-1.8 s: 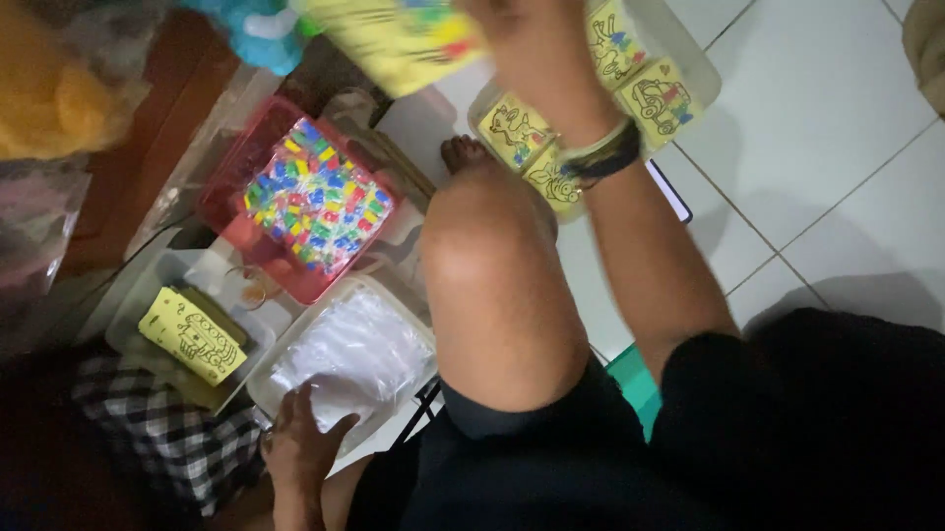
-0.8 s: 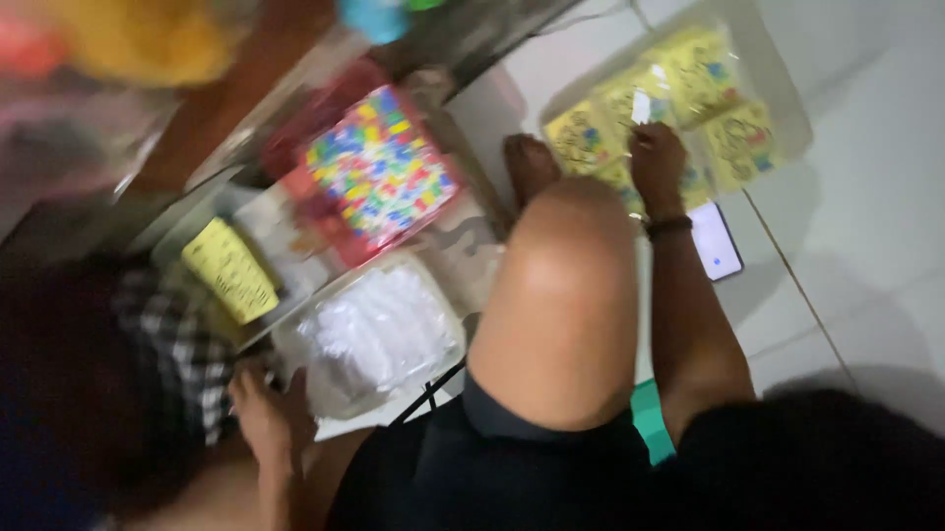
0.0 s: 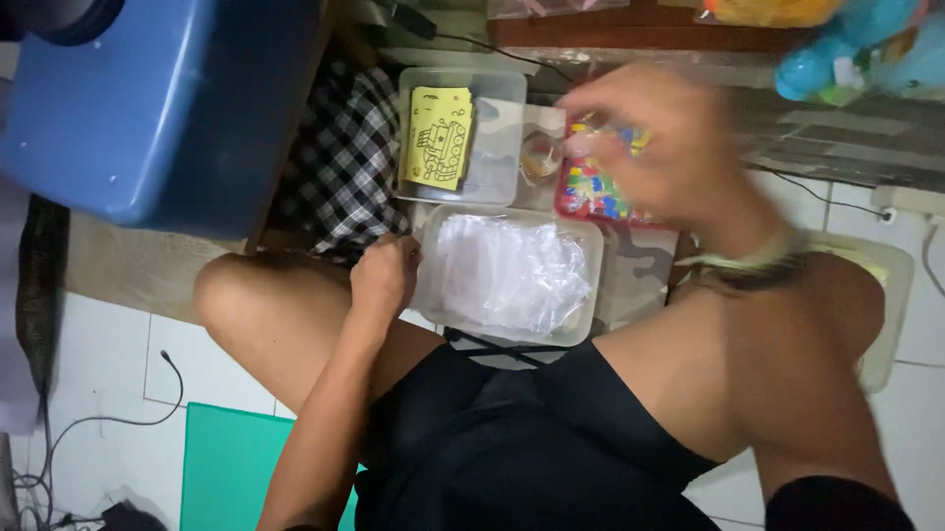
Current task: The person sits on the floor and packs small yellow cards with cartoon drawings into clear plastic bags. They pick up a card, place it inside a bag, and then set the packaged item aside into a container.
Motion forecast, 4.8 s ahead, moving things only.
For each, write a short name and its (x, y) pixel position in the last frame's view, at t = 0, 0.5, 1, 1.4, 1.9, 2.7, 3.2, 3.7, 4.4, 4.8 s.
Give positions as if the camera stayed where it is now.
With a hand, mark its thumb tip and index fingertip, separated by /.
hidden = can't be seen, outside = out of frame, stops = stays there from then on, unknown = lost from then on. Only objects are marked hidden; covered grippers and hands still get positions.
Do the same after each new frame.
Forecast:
yellow card with tank drawing: (439, 139) (439, 139) (439, 139) (439, 139) (439, 139) (439, 139) (439, 139) (460, 160) (612, 65) (573, 101)
clear plastic bag: hidden (428, 225) (482, 143) (506, 165) (492, 151) (496, 160) (398, 76) (381, 81) (542, 168) (537, 173)
left hand: (414, 257)/(420, 252) (410, 237)/(410, 236) (470, 184)/(444, 118) (483, 171)/(486, 157) (494, 186)/(462, 136) (472, 175)/(481, 158) (381, 108)/(380, 94) (370, 110)/(371, 97) (515, 180)/(522, 170) (508, 179)/(517, 158)
right hand: (587, 142)/(581, 118) (492, 222)/(475, 165) (508, 157)/(510, 156) (511, 158)/(518, 131) (510, 174)/(524, 178) (521, 151)/(525, 140) (458, 148)/(458, 114) (474, 143)/(477, 138) (664, 58)/(679, 56) (613, 76)/(620, 83)

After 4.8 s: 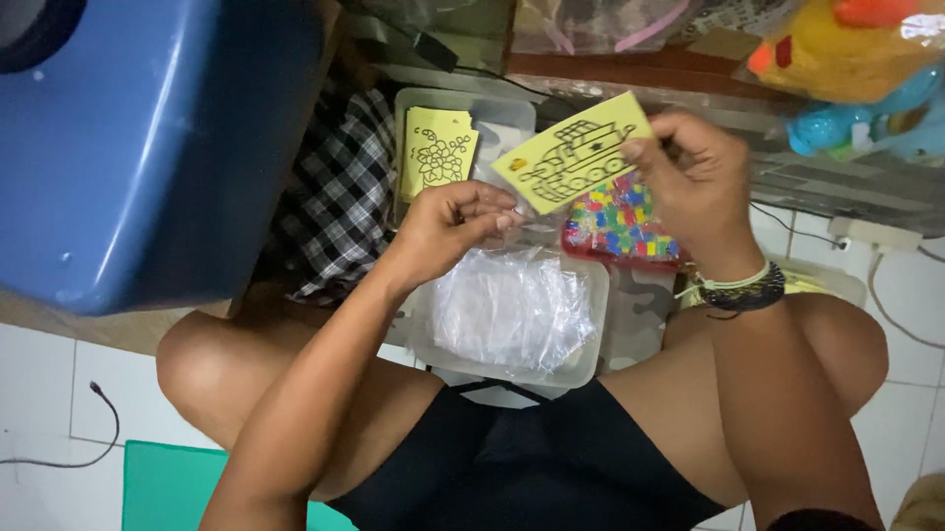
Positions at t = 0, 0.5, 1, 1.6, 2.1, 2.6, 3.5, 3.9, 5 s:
yellow card with tank drawing: (573, 152) (556, 175) (503, 235) (497, 226) (442, 188) (433, 182) (444, 188) (435, 184) (446, 193)
clear plastic bag: (534, 218) (532, 219) (512, 226) (506, 210) (452, 164) (442, 150) (456, 157) (437, 157) (454, 162)
left hand: (506, 221)/(516, 200) (515, 227)/(519, 216) (501, 226)/(501, 220) (494, 227)/(496, 204) (445, 182)/(435, 177) (436, 177)/(427, 174) (444, 183)/(436, 177) (435, 182)/(424, 178) (446, 191)/(437, 186)
right hand: (623, 142)/(629, 149) (598, 149)/(595, 131) (536, 217)/(533, 195) (542, 178)/(543, 167) (569, 197)/(565, 185) (577, 185)/(579, 177) (547, 234)/(546, 220) (599, 236)/(608, 203) (534, 229)/(537, 229)

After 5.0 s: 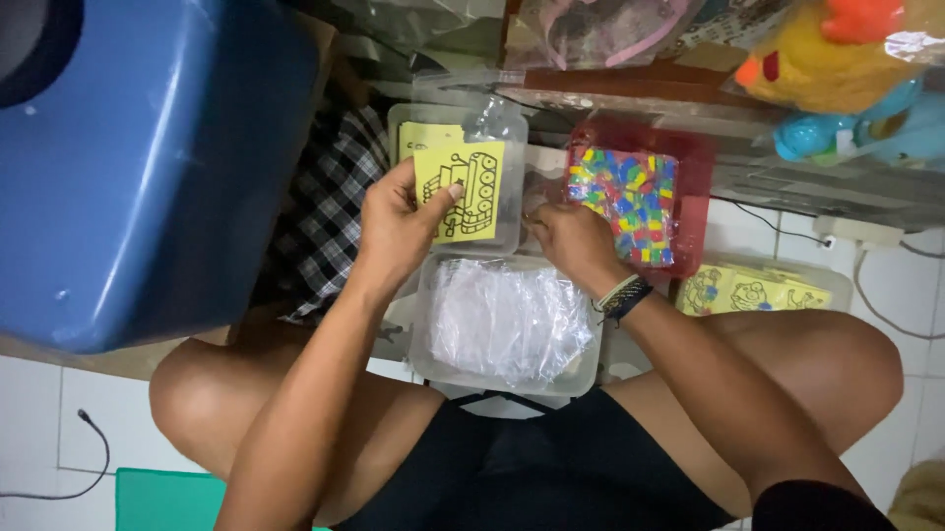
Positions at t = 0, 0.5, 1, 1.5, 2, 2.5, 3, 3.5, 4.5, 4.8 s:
yellow card with tank drawing: (462, 192) (461, 195) (468, 205) (470, 203) (474, 205) (496, 227) (496, 234) (486, 217) (480, 212) (498, 223)
clear plastic bag: (465, 162) (464, 168) (468, 178) (474, 175) (480, 178) (507, 202) (502, 213) (493, 192) (485, 190) (508, 200)
small wooden toothpick: hidden hidden hidden hidden (546, 205) (549, 162) (511, 190) hidden hidden hidden
strip of colorful paint packets: hidden hidden hidden hidden hidden hidden hidden hidden (635, 175) (593, 149)
left hand: (457, 191)/(448, 186) (458, 194)/(448, 191) (464, 199)/(454, 199) (467, 202)/(458, 200) (469, 204)/(461, 197) (481, 234)/(484, 218) (492, 235)/(492, 223) (480, 212)/(476, 203) (474, 203)/(469, 203) (484, 222)/(483, 215)
right hand: (537, 230)/(539, 230) (539, 230)/(538, 233) (537, 224)/(540, 224) (530, 235)/(532, 221) (546, 218)/(546, 217) (567, 150)/(576, 144) (510, 189)/(518, 179) (610, 155)/(606, 149) (629, 176)/(632, 172) (581, 159)/(589, 144)

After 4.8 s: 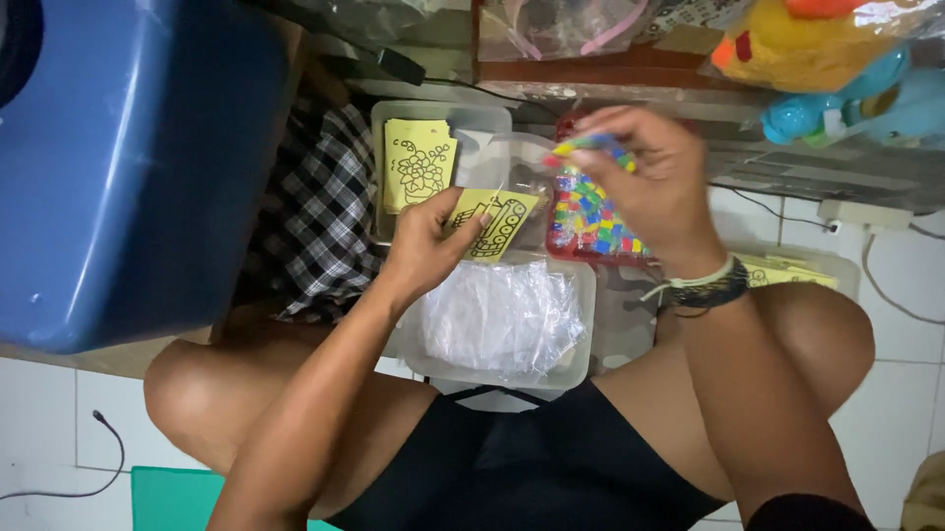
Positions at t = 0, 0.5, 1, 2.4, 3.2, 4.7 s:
yellow card with tank drawing: (495, 223) (497, 222) (500, 223) (515, 219) (503, 220) (504, 205)
strip of colorful paint packets: (588, 148) (579, 143) (550, 192) (530, 221) (517, 236) (524, 221)
left hand: (481, 222)/(480, 215) (485, 222)/(483, 213) (488, 226)/(492, 216) (497, 215)/(501, 199) (485, 199)/(495, 165) (469, 190)/(470, 179)
right hand: (575, 157)/(584, 142) (577, 160)/(564, 118) (546, 188)/(537, 183) (547, 182)/(541, 188) (557, 160)/(563, 129) (540, 186)/(547, 173)

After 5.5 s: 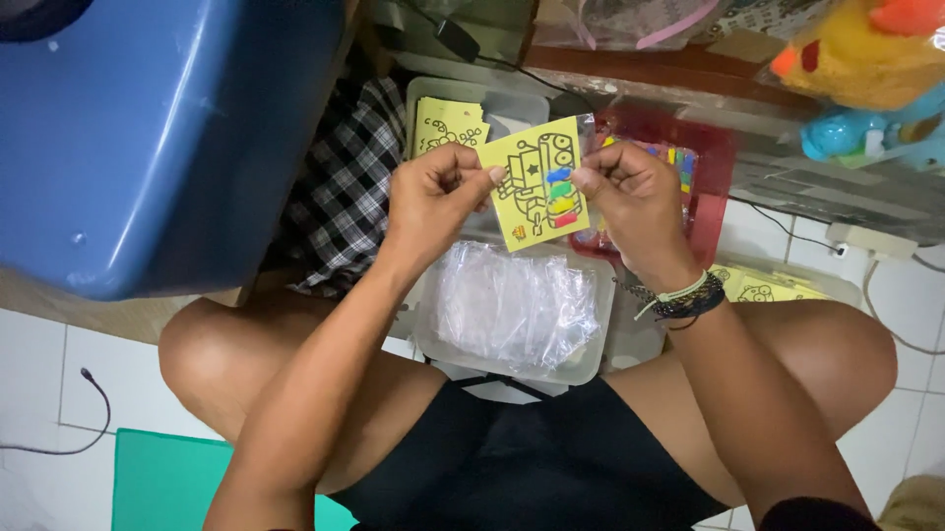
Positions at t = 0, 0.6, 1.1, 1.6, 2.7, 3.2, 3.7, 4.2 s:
yellow card with tank drawing: (534, 183) (603, 130) (841, 141) (784, 376) hidden hidden hidden hidden
clear plastic bag: (537, 178) (607, 127) (844, 139) (786, 375) hidden hidden hidden hidden
strip of colorful paint packets: (561, 198) (627, 158) (844, 157) (776, 384) hidden hidden hidden hidden
clear plastic bag: hidden hidden hidden (476, 265) (525, 275) (514, 210) (514, 129) (528, 180)
left hand: (495, 177)/(489, 175) (483, 290)/(498, 249) (481, 313)/(492, 250) (472, 281)/(483, 235) (507, 286)/(508, 273) (506, 228)/(505, 184) (498, 190)/(497, 140) (514, 203)/(520, 175)
right hand: (570, 173)/(579, 171) (647, 146)/(655, 138) (850, 155)/(873, 161) (789, 385)/(789, 386) (815, 330)/(810, 329) (534, 242)/(538, 188) (533, 179)/(537, 172) (535, 174)/(542, 163)

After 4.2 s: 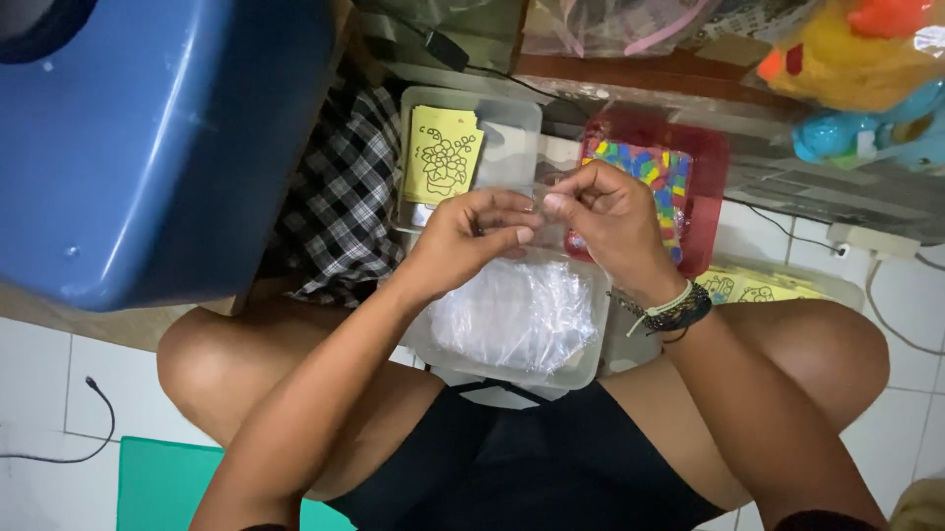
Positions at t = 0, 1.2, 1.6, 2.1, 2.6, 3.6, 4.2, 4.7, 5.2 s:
clear plastic bag: (539, 211) (532, 217) (525, 221) (463, 123) (423, 107) (477, 172) (432, 154) (469, 167) (534, 220)
yellow card with flower pot drawing: (443, 155) (443, 155) (443, 155) (443, 155) (443, 155) (599, 168) (569, 213) (534, 231) (635, 151)
left hand: (526, 233)/(530, 206) (513, 250)/(531, 210) (514, 230)/(526, 208) (465, 150)/(464, 124) (414, 130)/(412, 104) (461, 182)/(470, 164) (442, 169)/(439, 151) (464, 180)/(463, 158) (521, 229)/(526, 209)
right hand: (545, 205)/(551, 194) (516, 227)/(523, 223) (535, 225)/(542, 221) (578, 176)/(575, 163) (478, 190)/(467, 145) (660, 161)/(664, 148) (624, 183)/(614, 181) (565, 225)/(564, 204) (692, 158)/(722, 148)

